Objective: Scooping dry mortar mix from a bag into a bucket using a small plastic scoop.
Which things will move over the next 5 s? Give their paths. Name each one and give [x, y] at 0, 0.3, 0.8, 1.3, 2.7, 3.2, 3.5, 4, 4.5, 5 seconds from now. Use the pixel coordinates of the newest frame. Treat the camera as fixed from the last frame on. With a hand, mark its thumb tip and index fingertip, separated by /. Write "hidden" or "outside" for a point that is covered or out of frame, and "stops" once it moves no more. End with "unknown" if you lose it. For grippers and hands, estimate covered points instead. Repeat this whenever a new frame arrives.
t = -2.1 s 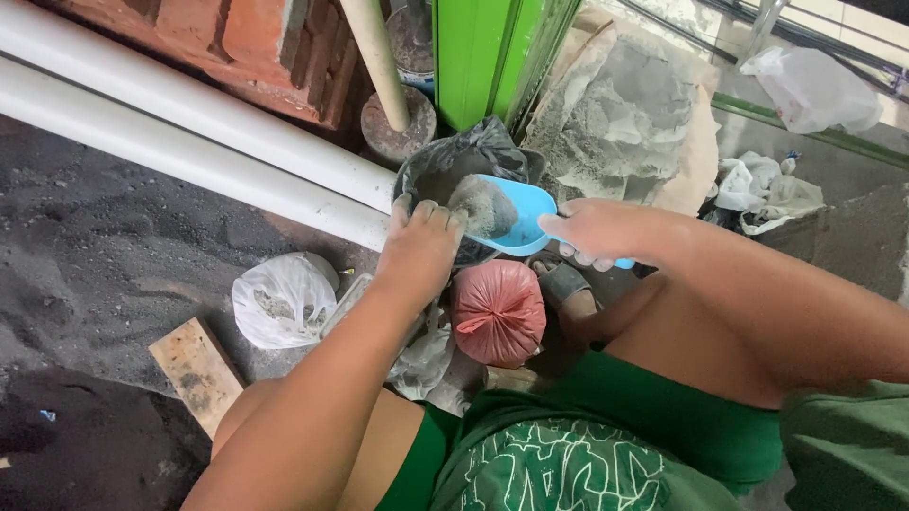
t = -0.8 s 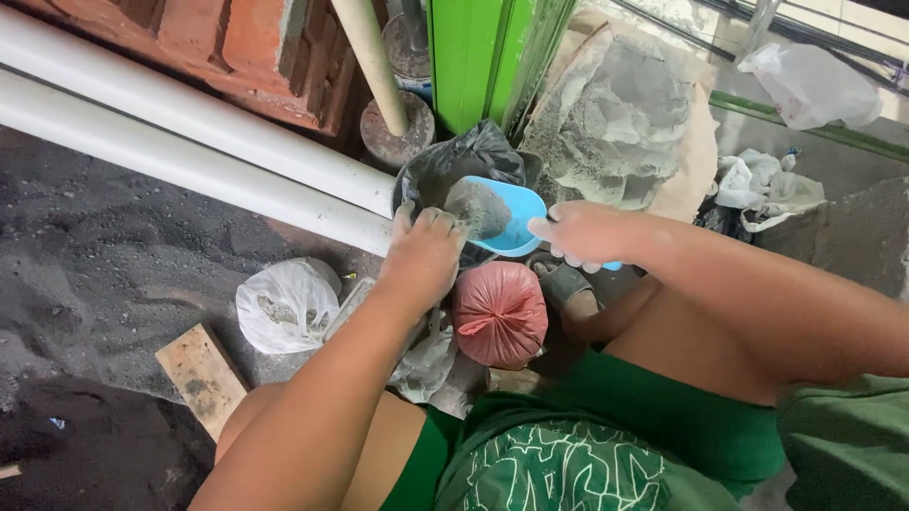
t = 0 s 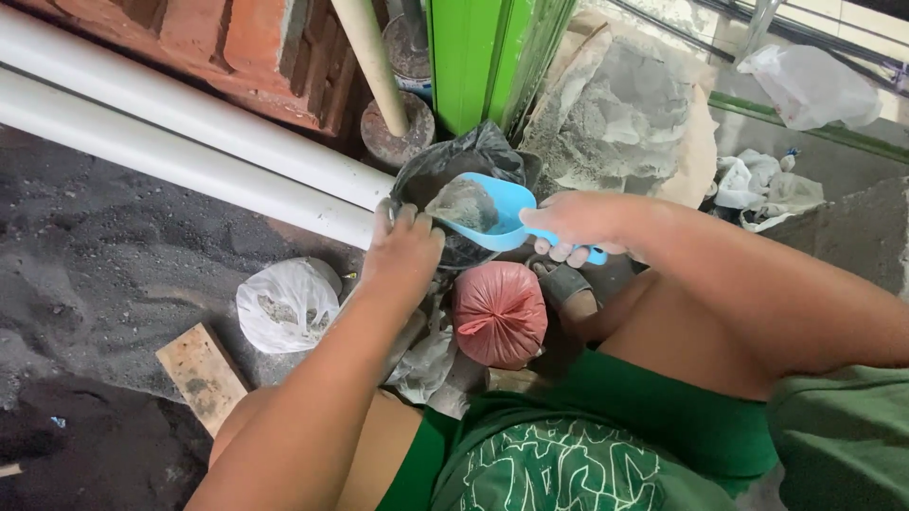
left hand: [415, 259]/[433, 242] [422, 271]/[436, 252] [422, 259]/[434, 234] [421, 263]/[434, 231] [426, 241]/[447, 214] [425, 221]/[433, 197] [424, 224]/[437, 202] [440, 241]/[461, 226] [422, 194]/[376, 183] [390, 205]/[394, 199]
right hand: [523, 217]/[543, 230] [515, 227]/[534, 233] [527, 231]/[549, 224] [533, 230]/[544, 236] [540, 229]/[553, 240] [536, 231]/[553, 240] [540, 228]/[555, 240] [542, 229]/[552, 235] [548, 197]/[567, 222] [548, 217]/[563, 231]

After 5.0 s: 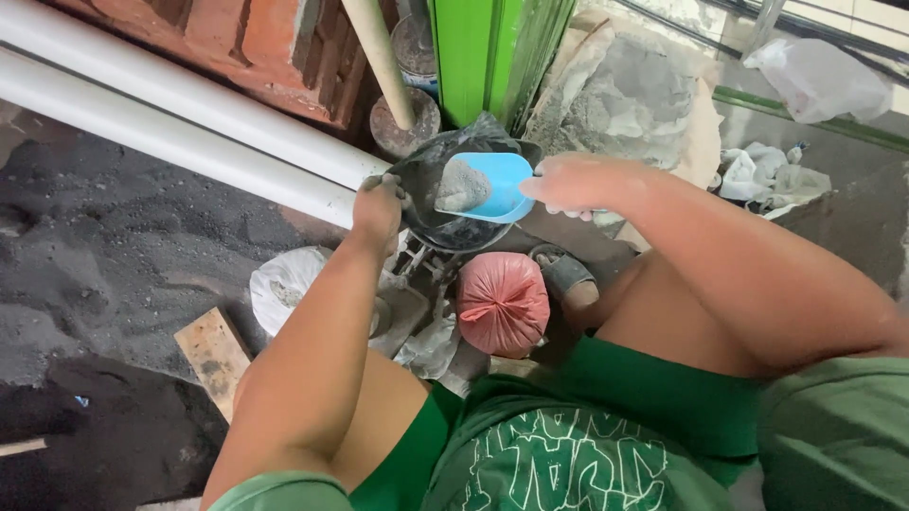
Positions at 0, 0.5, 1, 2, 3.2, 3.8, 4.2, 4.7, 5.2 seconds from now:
blue plastic scoop: [493, 187] [520, 175] [522, 165] [509, 204] [515, 165] [520, 161] [514, 167] stops
black plastic bag: [454, 185] [461, 174] [461, 178] [473, 182] [459, 196] [461, 191] [460, 191] [456, 192] [452, 193]
left hand: [389, 184]/[395, 180] [408, 155]/[417, 154] [436, 161]/[423, 164] [512, 132]/[499, 134] [410, 163]/[398, 161] [425, 155]/[409, 158] [410, 159]/[391, 165] [402, 163]/[404, 175] [407, 161]/[406, 175]
right hand: [536, 190]/[553, 206] [566, 166]/[577, 164] [563, 155]/[580, 162] [522, 204]/[544, 238] [556, 144]/[573, 157] [557, 139]/[572, 132] [554, 149]/[577, 168] [555, 149]/[575, 151] [561, 148]/[580, 155]

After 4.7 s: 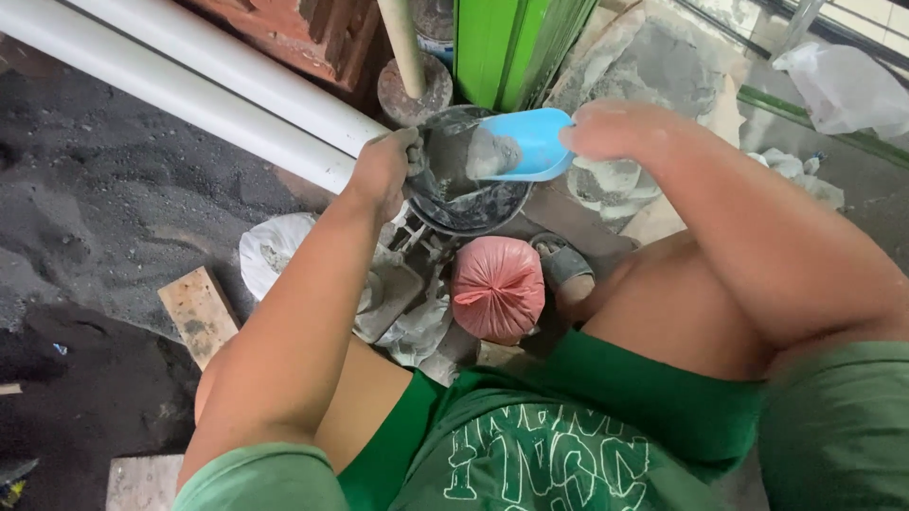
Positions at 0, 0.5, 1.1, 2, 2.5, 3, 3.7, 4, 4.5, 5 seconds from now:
blue plastic scoop: [527, 145] [527, 146] [523, 151] [538, 153] [478, 160] [483, 162] [465, 162] [474, 129] [518, 164] [491, 115]
left hand: [409, 134]/[410, 146] [415, 131]/[412, 147] [421, 133]/[410, 151] [427, 129]/[420, 148] [427, 131]/[407, 134] [418, 133]/[411, 139] [423, 139]/[414, 142] stops
right hand: [574, 134]/[593, 138] [579, 133]/[599, 143] [580, 139]/[597, 144] [595, 136]/[609, 144] [527, 162]/[542, 174] [526, 176]/[530, 186] [504, 154]/[510, 175] [520, 128]/[525, 152] [580, 136]/[578, 166] [534, 118]/[534, 150]

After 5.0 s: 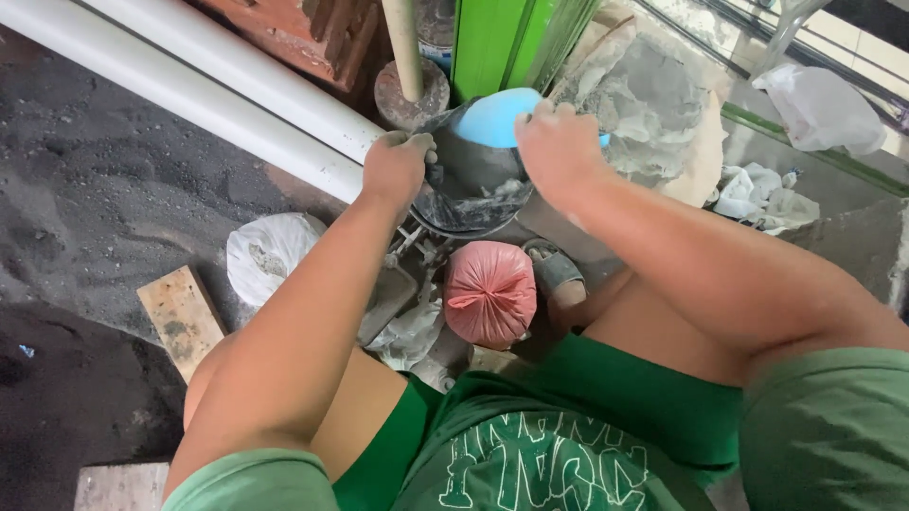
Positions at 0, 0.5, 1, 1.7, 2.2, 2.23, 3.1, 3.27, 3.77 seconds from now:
blue plastic scoop: [501, 119] [503, 131] [500, 153] [515, 136] [493, 134] [492, 132] [480, 175] [486, 157] [546, 124]
left hand: [436, 137]/[418, 137] [428, 135]/[413, 138] [430, 133]/[416, 137] [422, 134]/[421, 153] [420, 140]/[420, 158] [420, 138]/[420, 157] [437, 139]/[417, 141] [426, 147]/[428, 164] [390, 120]/[380, 136]
right hand: [543, 124]/[544, 154] [552, 149]/[551, 165] [546, 166]/[552, 168] [577, 143]/[575, 140] [572, 114]/[559, 125] [574, 112]/[558, 125] [526, 179]/[534, 193] [550, 157]/[555, 187] [613, 123]/[651, 129]

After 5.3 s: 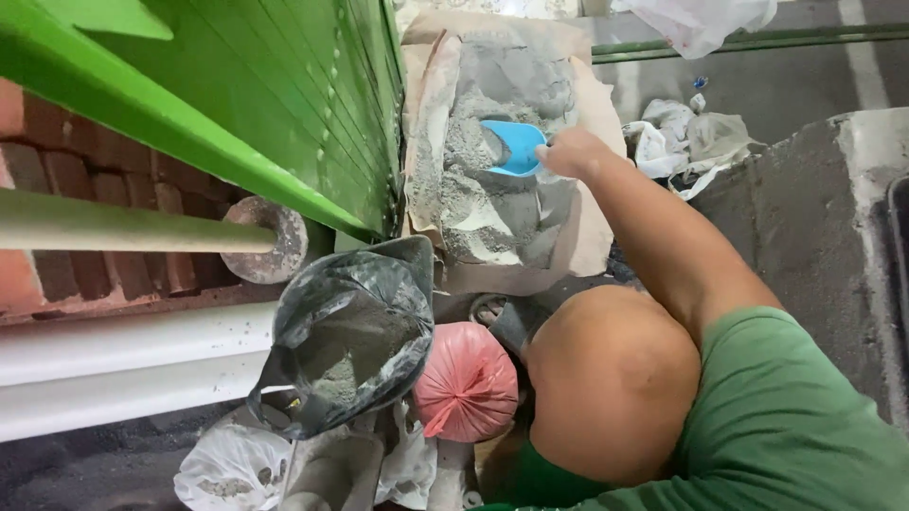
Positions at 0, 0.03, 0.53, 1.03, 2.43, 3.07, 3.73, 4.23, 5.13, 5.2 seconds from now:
blue plastic scoop: [514, 148] [513, 148] [518, 152] [553, 157] [391, 327] [395, 323] [391, 332] [382, 339] stops
black plastic bag: [351, 338] [351, 338] [351, 338] [351, 338] [348, 328] [350, 325] [346, 333] [343, 339] [353, 315] [354, 315]
right hand: [538, 152]/[555, 158] [537, 151]/[553, 158] [546, 153]/[559, 160] [596, 172]/[609, 178] [440, 322]/[468, 319] [444, 327]/[477, 318] [440, 329]/[468, 326] [429, 339]/[461, 331] [432, 327]/[462, 320] [428, 332]/[461, 324]

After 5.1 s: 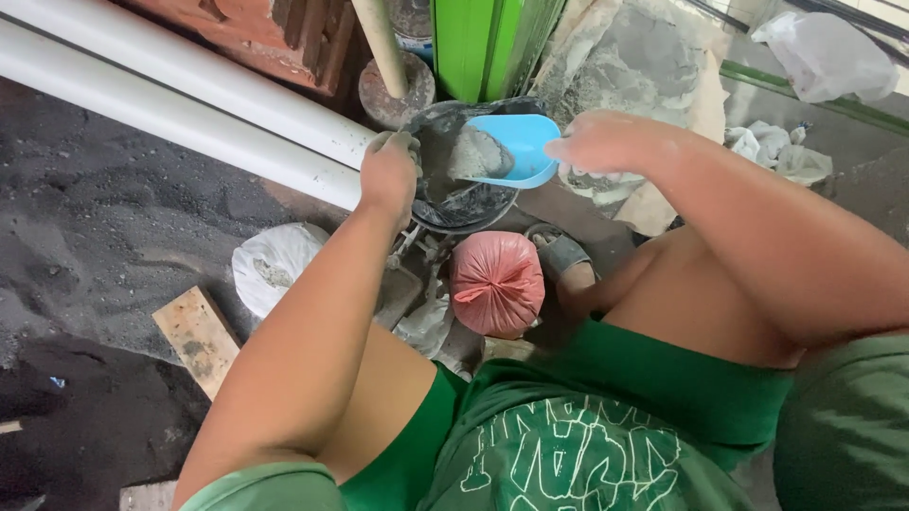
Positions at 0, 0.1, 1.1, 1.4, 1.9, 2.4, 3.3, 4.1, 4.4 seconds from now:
blue plastic scoop: [513, 150] [513, 151] [532, 145] [536, 144] [527, 146] [503, 150] [497, 129] [477, 138] [482, 122]
right hand: [558, 152]/[571, 172] [555, 152]/[571, 172] [587, 145]/[594, 163] [593, 145]/[598, 163] [574, 149]/[584, 166] [548, 148]/[562, 172] [542, 154]/[552, 174] [530, 155]/[538, 181] [538, 140]/[544, 164]

